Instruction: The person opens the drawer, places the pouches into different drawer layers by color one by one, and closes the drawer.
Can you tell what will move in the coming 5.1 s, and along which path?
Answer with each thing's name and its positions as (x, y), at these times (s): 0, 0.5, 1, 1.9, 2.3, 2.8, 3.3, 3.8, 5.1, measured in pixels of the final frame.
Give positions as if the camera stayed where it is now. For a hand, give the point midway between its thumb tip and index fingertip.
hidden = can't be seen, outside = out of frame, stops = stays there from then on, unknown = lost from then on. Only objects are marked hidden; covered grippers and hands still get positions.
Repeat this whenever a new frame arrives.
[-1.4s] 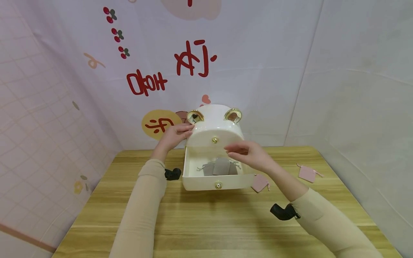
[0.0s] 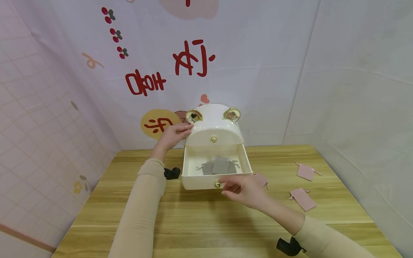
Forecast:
white middle drawer with gold knob: (216, 178) (215, 178) (215, 178) (212, 166) (212, 159) (211, 155) stops
right hand: (222, 189) (218, 189) (218, 188) (214, 173) (214, 164) (215, 157) (214, 155) (217, 157) (214, 169)

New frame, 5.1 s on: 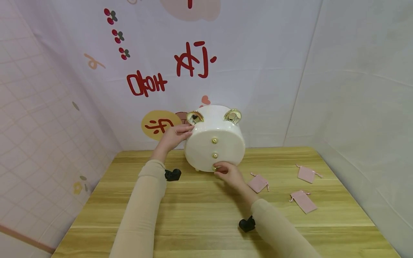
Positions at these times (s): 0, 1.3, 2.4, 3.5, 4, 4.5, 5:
white curved bottom drawer with gold knob: (212, 167) (211, 167) (213, 174) (215, 184) (216, 186) stops
right hand: (215, 170) (215, 171) (214, 184) (217, 200) (218, 205) (223, 205) (238, 187)

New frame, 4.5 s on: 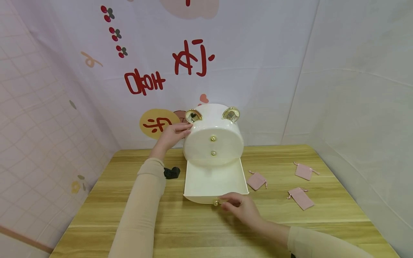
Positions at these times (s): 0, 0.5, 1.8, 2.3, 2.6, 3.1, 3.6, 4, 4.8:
pink drawstring pouch: (301, 199) (301, 199) (301, 199) (301, 199) (301, 199) (302, 199) (296, 196) (287, 190) (261, 178)
right hand: (222, 203) (236, 185) (288, 174) (294, 183) (296, 187) (296, 192) (293, 187) (285, 181) (261, 167)

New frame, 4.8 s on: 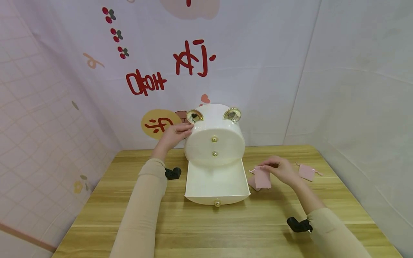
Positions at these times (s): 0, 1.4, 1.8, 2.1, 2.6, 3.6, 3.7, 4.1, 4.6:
pink drawstring pouch: (263, 178) (212, 182) (212, 187) stops
right hand: (262, 168) (212, 167) (214, 167) (221, 166) (245, 163) (263, 169) (263, 170) (264, 173) (263, 175)

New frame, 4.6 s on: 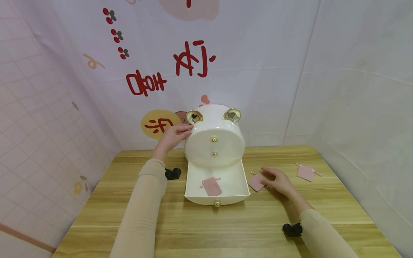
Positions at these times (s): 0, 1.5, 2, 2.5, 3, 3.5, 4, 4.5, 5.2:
pink drawstring pouch: (257, 182) (262, 186) (263, 183) (263, 174) (254, 170) (238, 172) (230, 176) (226, 180) (226, 180)
right hand: (262, 175) (265, 179) (267, 176) (267, 167) (258, 161) (239, 163) (230, 167) (239, 165) (268, 169)

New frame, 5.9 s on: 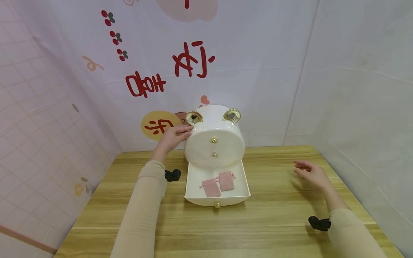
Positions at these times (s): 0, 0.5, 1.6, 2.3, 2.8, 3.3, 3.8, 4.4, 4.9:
pink drawstring pouch: (307, 173) (307, 173) (301, 177) (301, 183) (296, 182) (282, 176) (267, 168) (246, 167) (228, 171)
right hand: (296, 166) (303, 164) (304, 173) (302, 176) (298, 174) (285, 167) (268, 158) (247, 157) (228, 161)

